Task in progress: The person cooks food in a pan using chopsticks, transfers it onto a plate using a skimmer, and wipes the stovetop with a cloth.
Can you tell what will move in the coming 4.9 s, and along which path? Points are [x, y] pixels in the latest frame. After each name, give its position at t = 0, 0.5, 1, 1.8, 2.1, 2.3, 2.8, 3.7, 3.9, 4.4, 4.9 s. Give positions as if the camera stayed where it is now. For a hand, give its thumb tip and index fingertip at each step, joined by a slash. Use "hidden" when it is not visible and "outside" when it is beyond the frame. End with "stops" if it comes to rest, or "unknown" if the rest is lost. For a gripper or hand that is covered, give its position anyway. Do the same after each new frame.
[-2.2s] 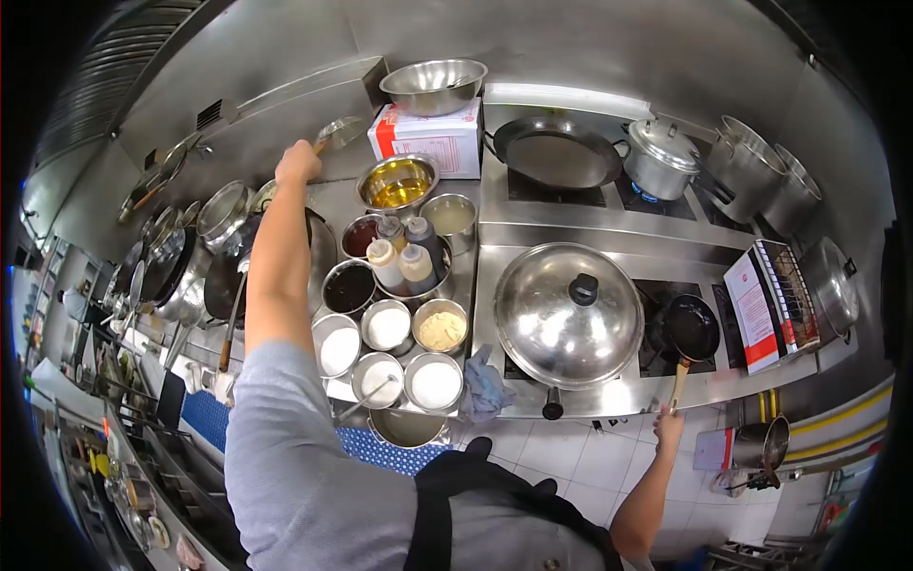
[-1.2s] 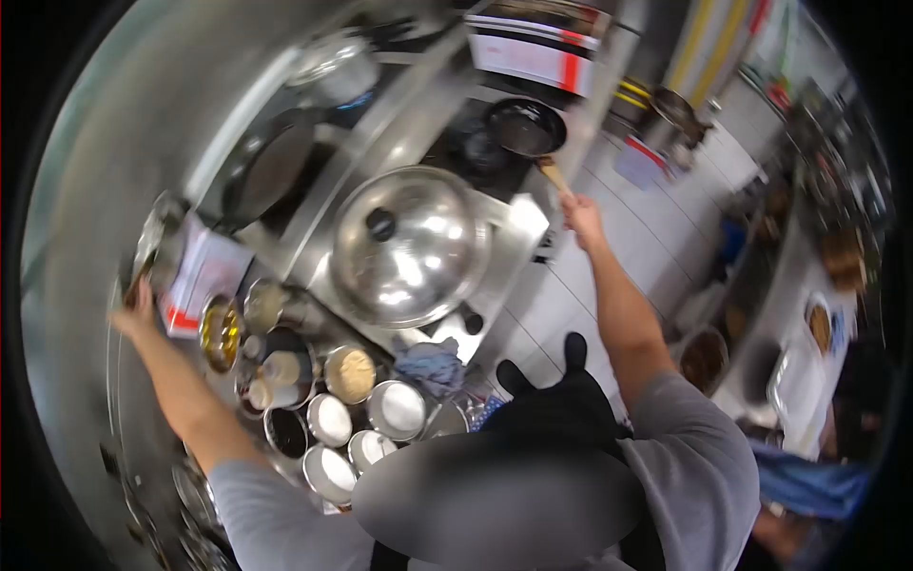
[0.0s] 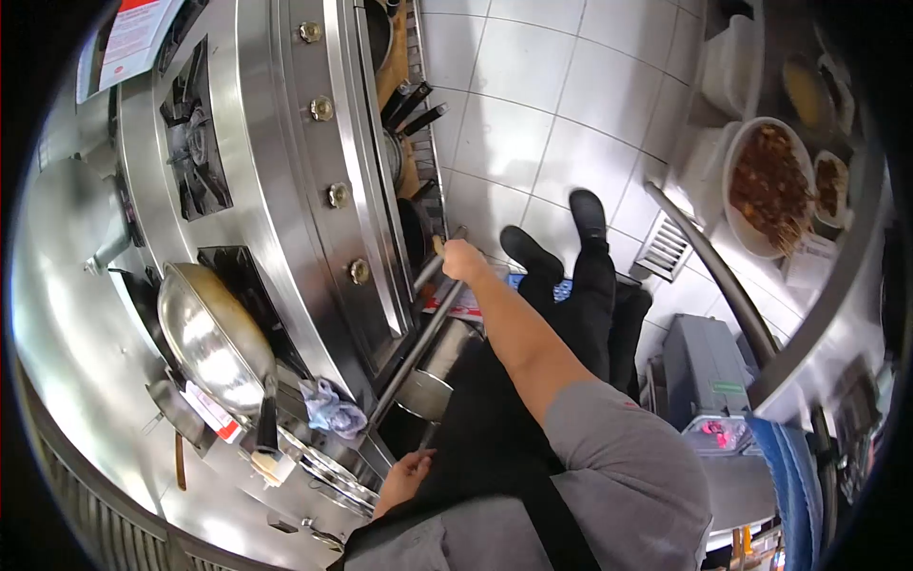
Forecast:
purple-blue wiping cloth: [332, 410] [332, 410] [325, 409] [394, 480] [424, 519] [469, 552] outside outside outside [524, 509] [489, 559]
left hand: [429, 459]/[431, 452] [411, 447]/[419, 438] [330, 430]/[322, 440] [391, 531]/[401, 519] outside outside outside outside outside outside/[570, 565] outside
right hand: [446, 263]/[449, 258] [461, 277]/[459, 269] [459, 183]/[463, 169] [355, 541]/[357, 537] outside outside outside outside outside [431, 538]/[425, 515] outside

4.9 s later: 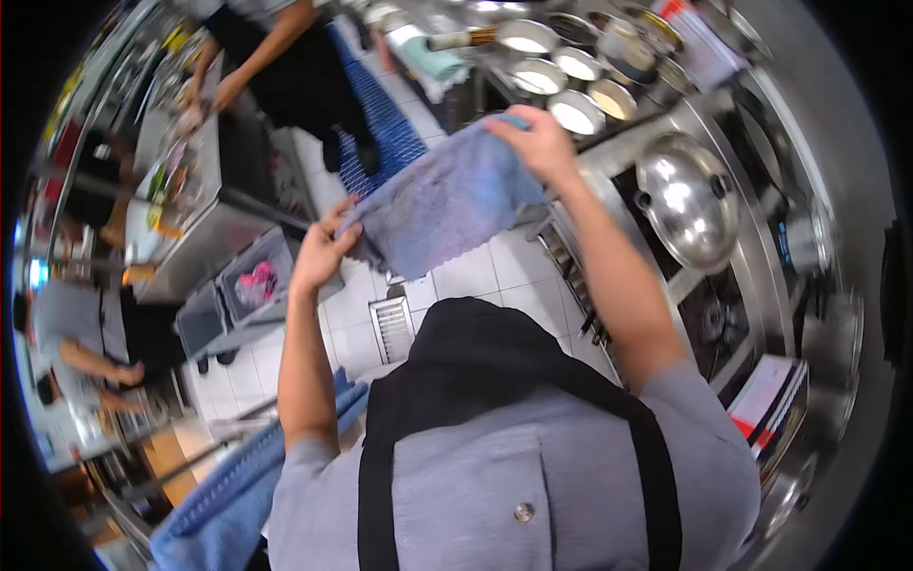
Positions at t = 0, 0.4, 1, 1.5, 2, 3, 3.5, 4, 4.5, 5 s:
purple-blue wiping cloth: [439, 200] [582, 284] [770, 336] [736, 244] [674, 313] [689, 438] [737, 366] [790, 355] [758, 192] [791, 347]
left hand: [359, 227]/[362, 231] [564, 288]/[576, 273] [553, 331]/[546, 323] [497, 356]/[494, 356] [489, 365]/[487, 369] [474, 374]/[472, 377] [501, 367]/[495, 373] [497, 351]/[493, 354] [539, 375]/[529, 378] [563, 330]/[552, 332]
right hand: [489, 135]/[495, 136] [608, 297]/[598, 284] [772, 325]/[772, 330] [732, 234]/[730, 231] [664, 316]/[662, 310] [694, 439]/[698, 427] [724, 382]/[732, 368] [785, 367]/[795, 358] [749, 192]/[750, 185] [794, 333]/[796, 349]

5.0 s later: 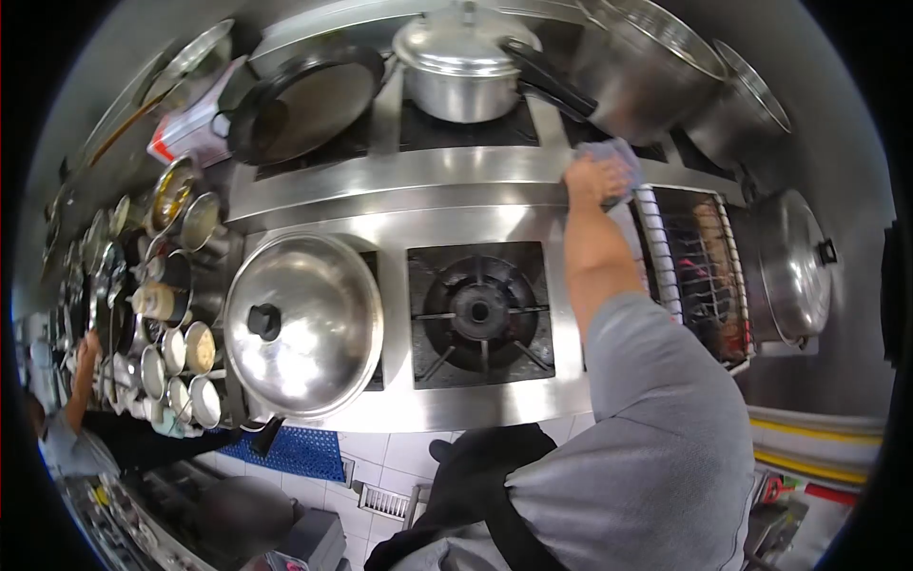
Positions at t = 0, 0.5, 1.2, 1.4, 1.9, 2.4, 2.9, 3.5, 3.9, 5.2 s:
purple-blue wiping cloth: [609, 168] [414, 198] [542, 115] [549, 116] [387, 133] [274, 196] [465, 230] [594, 391] [338, 433] hidden
left hand: [376, 503]/[382, 500] [378, 521]/[385, 518] [378, 502]/[386, 501] [386, 505]/[395, 505] [400, 527]/[409, 526] [425, 538]/[435, 535] [412, 554]/[422, 550] [415, 551]/[422, 545] [386, 528]/[395, 513] [693, 227]/[675, 215]
right hand: [592, 156]/[618, 160] [399, 184]/[407, 183] [534, 117]/[537, 101] [538, 120]/[542, 114] [373, 144]/[377, 138] [291, 202]/[268, 204] [482, 253]/[471, 228] [585, 409]/[592, 398] [346, 448]/[329, 437] [700, 453]/[686, 456]

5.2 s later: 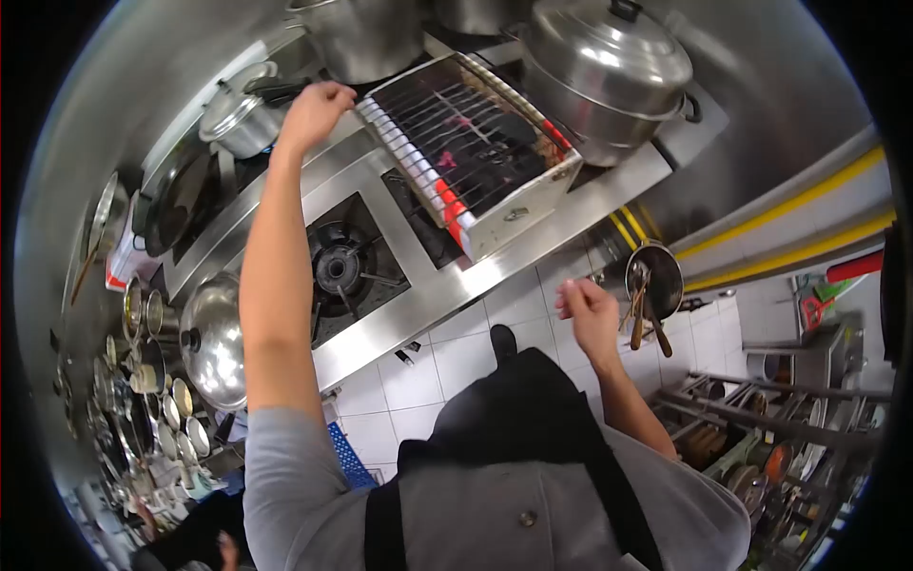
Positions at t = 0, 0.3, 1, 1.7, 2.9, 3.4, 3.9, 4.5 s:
purple-blue wiping cloth: hidden hidden hidden hidden [237, 422] [237, 422] [339, 433] [375, 435]
blue wiping cloth: hidden hidden outside outside [513, 384] [470, 390] [474, 389] [487, 391]
left hand: [348, 97]/[348, 100] [387, 62]/[380, 65] [604, 376]/[575, 371] [548, 475]/[540, 468] [246, 422]/[222, 421] [251, 425]/[240, 427] [337, 437]/[340, 443] [362, 436]/[361, 440]
right hand: [572, 281]/[562, 293] [542, 211]/[536, 226] [611, 419]/[591, 426] outside [545, 356]/[541, 335] [509, 357]/[502, 344] [510, 357]/[504, 345] [517, 360]/[516, 345]

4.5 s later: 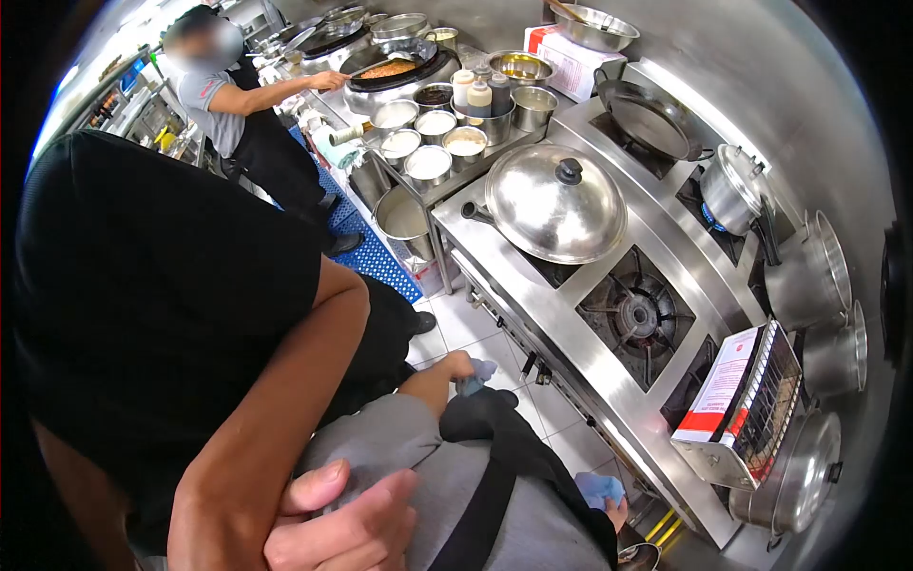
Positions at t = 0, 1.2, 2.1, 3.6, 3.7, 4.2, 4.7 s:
purple-blue wiping cloth: [476, 374] [676, 385] [790, 343] [744, 345] [747, 347] [749, 351] [689, 386]
blue wiping cloth: [599, 491] [647, 522] [733, 467] [740, 480] [740, 481] [740, 478] [670, 523]
left hand: [476, 363]/[463, 358] [668, 389]/[671, 378] [794, 343]/[789, 341] [748, 339]/[740, 337] [751, 343]/[743, 340] [754, 347]/[744, 344] [687, 382]/[685, 371]
right hand: [609, 499]/[616, 492] [659, 525]/[659, 518] [753, 474]/[752, 467] [758, 476]/[761, 470] [757, 478]/[759, 471] [759, 476]/[762, 471] [690, 537]/[692, 537]

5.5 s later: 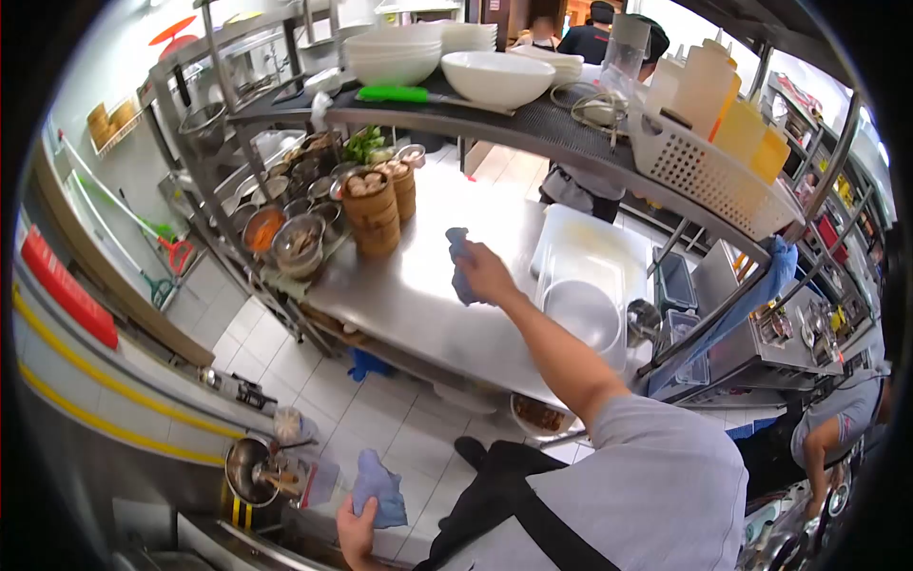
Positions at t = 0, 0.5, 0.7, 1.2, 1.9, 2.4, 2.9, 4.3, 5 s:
purple-blue wiping cloth: [377, 490] [434, 375] [437, 356] [484, 351] [686, 443] [689, 567] [693, 528] [690, 420] [751, 383]
left hand: [374, 500]/[371, 492] [428, 381]/[426, 376] [431, 356]/[432, 352] [477, 350]/[479, 346] [677, 449]/[687, 432] [761, 331]/[747, 315] [723, 340]/[729, 325] [664, 452]/[656, 440] [756, 381]/[749, 381]
right hand: [460, 271]/[463, 250] [456, 354]/[458, 341] [469, 337]/[472, 331] [616, 375]/[604, 372] [685, 444]/[674, 436] [694, 563]/[693, 564] [698, 525]/[698, 526] [701, 416]/[699, 416] [755, 375]/[749, 376]

